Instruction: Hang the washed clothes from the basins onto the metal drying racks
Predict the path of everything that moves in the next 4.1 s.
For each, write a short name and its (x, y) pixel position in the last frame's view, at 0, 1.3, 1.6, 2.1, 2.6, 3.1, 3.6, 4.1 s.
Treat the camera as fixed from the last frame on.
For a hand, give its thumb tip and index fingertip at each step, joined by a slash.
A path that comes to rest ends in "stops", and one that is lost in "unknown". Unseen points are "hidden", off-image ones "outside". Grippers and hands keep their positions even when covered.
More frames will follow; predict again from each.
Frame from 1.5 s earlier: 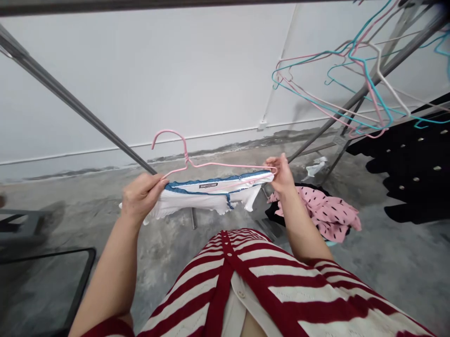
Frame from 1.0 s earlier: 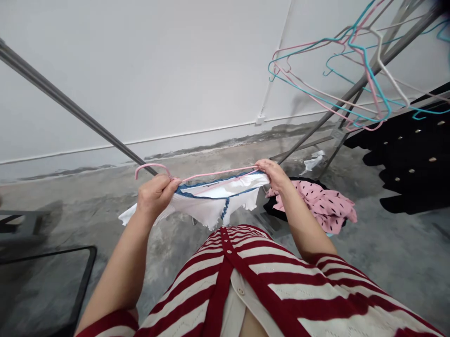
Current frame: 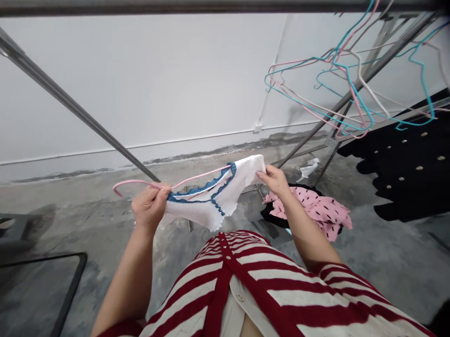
white top with blue trim: (214, 201) (213, 190) (207, 181) (219, 184) (207, 194) (207, 182) (209, 191) (219, 200)
pink wire hanger: (172, 187) (222, 156) (225, 152) (219, 153) (186, 160) (181, 161) (208, 154) (190, 162)
left hand: (165, 187)/(170, 192) (150, 188)/(134, 174) (140, 180)/(144, 177) (143, 173)/(146, 165) (168, 172)/(174, 171) (164, 173)/(170, 171) (155, 174)/(161, 166) (142, 179)/(147, 177)
right hand: (260, 172)/(260, 166) (264, 164)/(266, 165) (265, 163)/(267, 164) (268, 162)/(269, 164) (260, 171)/(260, 162) (258, 160)/(258, 150) (249, 164)/(252, 167) (249, 187)/(251, 185)

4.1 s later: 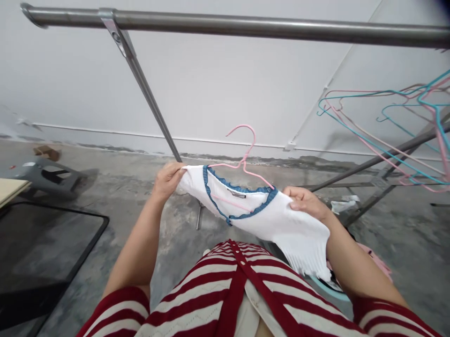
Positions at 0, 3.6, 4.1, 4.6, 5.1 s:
white top with blue trim: (250, 211) (178, 136) stops
pink wire hanger: (241, 168) (171, 74) stops
pink sweater with black dashes: (373, 260) (308, 206) (245, 204) (241, 199) (249, 196)
left hand: (185, 170)/(188, 169) (233, 201)/(227, 188) (198, 184)/(205, 176) (222, 212)/(224, 206) (219, 176)/(226, 175)
right hand: (291, 207)/(289, 205) (364, 195)/(350, 193) (308, 161)/(303, 164) (264, 134)/(265, 142) (264, 133)/(266, 141)

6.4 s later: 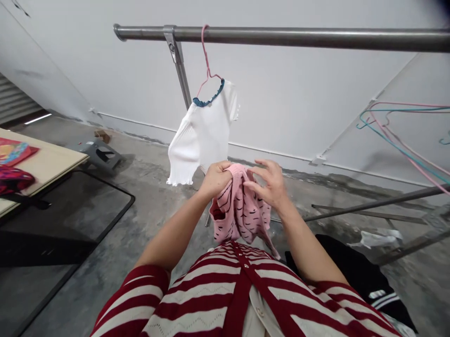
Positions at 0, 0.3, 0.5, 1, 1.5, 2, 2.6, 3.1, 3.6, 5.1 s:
pink sweater with black dashes: (239, 208) (234, 200) (234, 192) (252, 194) (278, 203) (273, 226) (275, 230) (259, 225) (241, 224) (240, 186)
turquoise wire hanger: (408, 131) (408, 131) (408, 131) (408, 131) (408, 131) (408, 131) (408, 131) (408, 131) outside (298, 217)
left hand: (238, 170)/(241, 173) (239, 178)/(242, 178) (210, 184)/(213, 185) (217, 196)/(218, 196) (245, 168)/(238, 177) (245, 199)/(243, 202) (254, 205)/(252, 208) (249, 207)/(250, 206) (239, 212)/(240, 211) (267, 186)/(268, 186)
right hand: (243, 182)/(246, 173) (257, 172)/(256, 174) (268, 160)/(268, 163) (287, 143)/(288, 146) (343, 187)/(349, 192) (308, 224)/(314, 231) (304, 232)/(310, 240) (395, 200)/(394, 194) outside (284, 212)/(278, 209)

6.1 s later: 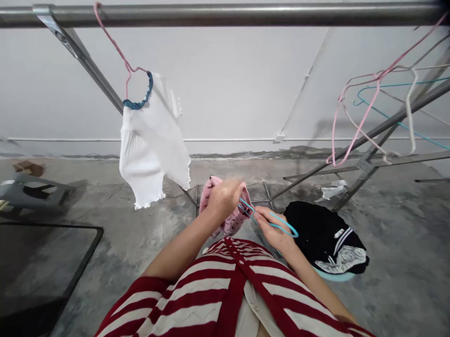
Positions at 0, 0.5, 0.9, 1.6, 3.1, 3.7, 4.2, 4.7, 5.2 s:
pink sweater with black dashes: (224, 208) (243, 197) (241, 212) (213, 204) (226, 196) (226, 207) (228, 206) (234, 212) (237, 216)
turquoise wire hanger: (260, 215) (290, 210) (284, 210) (213, 174) (184, 170) (200, 179) (216, 186) (229, 191) (255, 183)
left hand: (242, 187)/(243, 190) (218, 177)/(215, 156) (252, 195)/(242, 195) (187, 189)/(189, 186) (166, 189)/(167, 184) (175, 192)/(176, 192) (186, 197)/(190, 198) (197, 202)/(200, 201) (167, 199)/(167, 198)
right hand: (254, 212)/(249, 210) (285, 203)/(280, 200) (288, 207)/(271, 203) (256, 198)/(255, 194) (306, 199)/(291, 184) (280, 199)/(277, 192) (273, 190)/(271, 188) (265, 200)/(261, 201) (285, 198)/(284, 195)

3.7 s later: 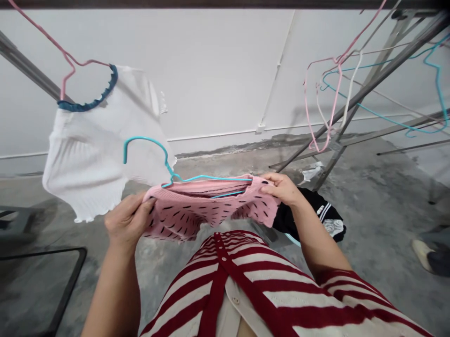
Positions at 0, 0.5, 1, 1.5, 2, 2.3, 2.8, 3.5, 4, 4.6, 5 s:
pink sweater with black dashes: (211, 206) (216, 204) (230, 205) (234, 207) (227, 208) (231, 206) (223, 214) (214, 201) (237, 204) (254, 209) (217, 208)
turquoise wire hanger: (179, 181) (199, 185) (213, 188) (239, 176) (244, 179) (236, 177) (217, 187) (209, 181) (237, 162) (229, 182) (214, 178)
left hand: (153, 199)/(156, 198) (168, 202)/(172, 202) (180, 205)/(184, 203) (147, 207)/(147, 206) (144, 211)/(147, 203) (179, 205)/(180, 208) (197, 196)/(197, 199) (185, 193)/(186, 191) (161, 192)/(165, 183) (189, 195)/(187, 203) (173, 194)/(172, 195)
right hand: (262, 189)/(260, 183) (256, 182)/(255, 180) (248, 192)/(244, 194) (267, 188)/(266, 185) (262, 191)/(260, 188) (257, 189)/(254, 186) (254, 195)/(249, 187) (257, 183)/(250, 177) (263, 190)/(267, 192) (269, 202)/(263, 199) (258, 185)/(262, 186)

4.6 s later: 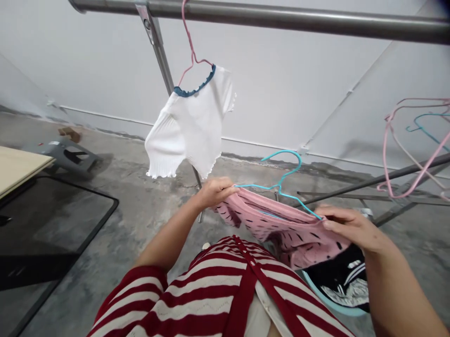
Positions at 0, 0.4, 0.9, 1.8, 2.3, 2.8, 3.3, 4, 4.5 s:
pink sweater with black dashes: (281, 227) (242, 211) (256, 217) (254, 163) (235, 159) stops
turquoise wire hanger: (278, 191) (259, 182) (264, 184) (277, 66) (256, 78) stops
black garment with white stripes: (337, 273) (337, 273) (337, 273) (337, 273) (337, 273) (337, 273) (337, 273) (337, 273) outside
left hand: (238, 188)/(231, 195) (225, 182)/(221, 183) (227, 178)/(225, 180) (200, 211)/(203, 211) (204, 219)/(207, 221) (218, 228)/(223, 226) (238, 236)/(239, 236) (298, 266)/(290, 263) (300, 268)/(292, 263)
right hand: (321, 226)/(310, 221) (304, 205)/(307, 207) (307, 226)/(299, 226) (264, 108)/(268, 110) (244, 127)/(248, 124) (235, 227)/(235, 224) (268, 242)/(266, 238) unknown

